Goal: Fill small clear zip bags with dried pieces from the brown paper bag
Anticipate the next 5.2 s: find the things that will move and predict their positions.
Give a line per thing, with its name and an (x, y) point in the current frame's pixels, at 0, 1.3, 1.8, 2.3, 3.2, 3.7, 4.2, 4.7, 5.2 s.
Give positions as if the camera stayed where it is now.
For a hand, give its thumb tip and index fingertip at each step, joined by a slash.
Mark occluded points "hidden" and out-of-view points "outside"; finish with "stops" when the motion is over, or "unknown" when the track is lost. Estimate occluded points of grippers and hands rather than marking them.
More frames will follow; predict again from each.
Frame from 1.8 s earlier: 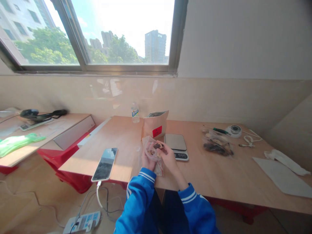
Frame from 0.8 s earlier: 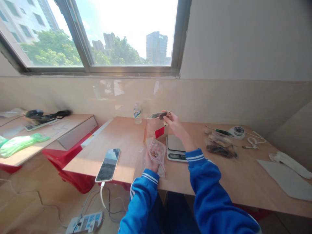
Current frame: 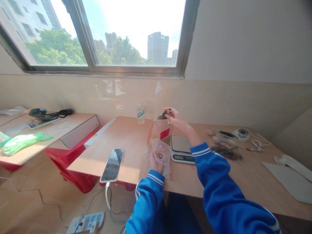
brown paper bag with red label: (160, 130) (160, 130) (159, 131) (160, 133) (165, 135) (167, 134) (166, 136) (168, 136) (163, 127)
dark dried piece: (165, 115) (165, 113) (162, 120) (163, 121) (177, 135) hidden hidden hidden hidden
right hand: (165, 114)/(164, 109) (167, 113)/(164, 108) (165, 120)/(159, 117) (167, 121)/(162, 118) (181, 138)/(177, 133) (184, 134)/(179, 124) (177, 125)/(175, 126) (176, 139)/(178, 130) (170, 125)/(168, 119)

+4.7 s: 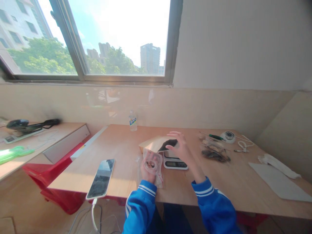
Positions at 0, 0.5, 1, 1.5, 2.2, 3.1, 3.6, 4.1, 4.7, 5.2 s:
brown paper bag with red label: (156, 144) (152, 135) stops
small clear zip bag: (152, 162) (152, 162) (149, 159) (148, 161) (151, 158) (153, 160) (153, 161) (157, 159) (171, 161) (153, 167)
left hand: (147, 157)/(148, 152) (145, 157)/(149, 154) (145, 156)/(150, 152) (146, 157)/(150, 153) (147, 155)/(151, 150) (147, 155)/(153, 151) (147, 156)/(152, 151) (151, 155)/(155, 151) (160, 156)/(163, 153) (143, 159)/(145, 158)
right hand: (166, 146)/(167, 136) (160, 132)/(157, 127) (154, 162)/(151, 161) (151, 166)/(145, 162) (150, 165)/(146, 158) (156, 150)/(156, 148) (155, 122)/(151, 120) (158, 159)/(161, 154) (175, 164)/(174, 164) (182, 165)/(179, 164)

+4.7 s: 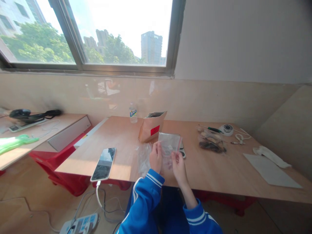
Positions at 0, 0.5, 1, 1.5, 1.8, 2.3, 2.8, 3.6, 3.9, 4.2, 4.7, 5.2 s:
small clear zip bag: (169, 148) (152, 154) (147, 155) (145, 159) stops
small clear zip bag: (212, 145) (212, 145) (213, 145) (214, 144) (213, 149) (208, 156) (214, 163) (177, 159) (167, 160) (166, 163) (168, 169) (182, 168)
left hand: (159, 145)/(162, 143) (142, 148)/(144, 147) (143, 153)/(141, 146) (144, 156)/(148, 152) (150, 156)/(154, 151) (169, 170)/(174, 170) (177, 173)/(178, 165) (170, 164)/(170, 164) (174, 170)/(177, 172) (167, 168)/(170, 173) (167, 165)/(167, 172) (163, 164)/(165, 175)
right hand: (173, 153)/(172, 153) (180, 154)/(177, 153) (201, 144)/(206, 139) (204, 146)/(204, 145) (209, 150)/(207, 148) (212, 161)/(211, 158) (230, 162)/(226, 158) (177, 162)/(180, 159) (174, 162)/(170, 161) (172, 163)/(169, 163) (169, 166)/(167, 168) (200, 161)/(199, 162)

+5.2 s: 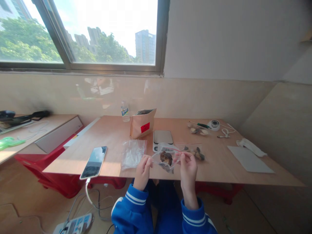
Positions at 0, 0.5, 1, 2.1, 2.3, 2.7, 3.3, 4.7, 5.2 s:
small clear zip bag: (165, 159) (158, 154) (132, 141) (135, 143) (134, 142) (135, 142) (136, 143) hidden (136, 143)
dark dried piece: hidden hidden hidden hidden hidden hidden (134, 140) (143, 111) (140, 113)
left hand: (149, 158)/(152, 168) (148, 150)/(158, 148) (133, 143)/(136, 140) stops
right hand: (183, 152)/(184, 155) (173, 153)/(171, 152) (168, 153)/(168, 152) (133, 148)/(132, 143) (132, 147)/(132, 144) (133, 147)/(132, 143) (133, 144)/(130, 144) (144, 114)/(139, 110) (144, 114)/(135, 111)

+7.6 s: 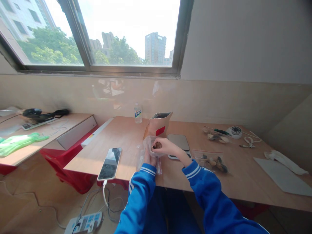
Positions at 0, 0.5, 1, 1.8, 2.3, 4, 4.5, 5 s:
brown dried piece: (157, 145) (164, 114) (163, 115) hidden hidden hidden hidden hidden
dark dried piece: hidden hidden hidden hidden (155, 155) (165, 111) (165, 114) hidden
right hand: (153, 151)/(153, 148) (161, 117)/(161, 114) (161, 116)/(159, 116) (156, 147)/(152, 150) (154, 157)/(152, 153) (161, 112)/(160, 110) (161, 114)/(160, 114) (166, 125)/(165, 120)

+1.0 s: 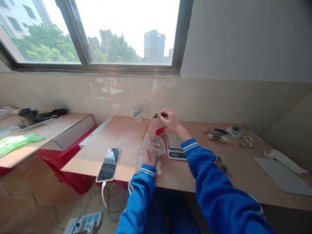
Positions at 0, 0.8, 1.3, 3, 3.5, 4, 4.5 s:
small clear zip bag: (154, 145) (152, 148) (152, 150) hidden (152, 153) (152, 151) (164, 150)
dark dried piece: hidden hidden (155, 156) (165, 111) (165, 113) hidden hidden
right hand: (161, 116)/(159, 116) (156, 147)/(152, 150) (154, 157)/(152, 153) (162, 112)/(160, 110) (161, 113)/(160, 113) (167, 125)/(165, 120) (168, 143)/(167, 144)

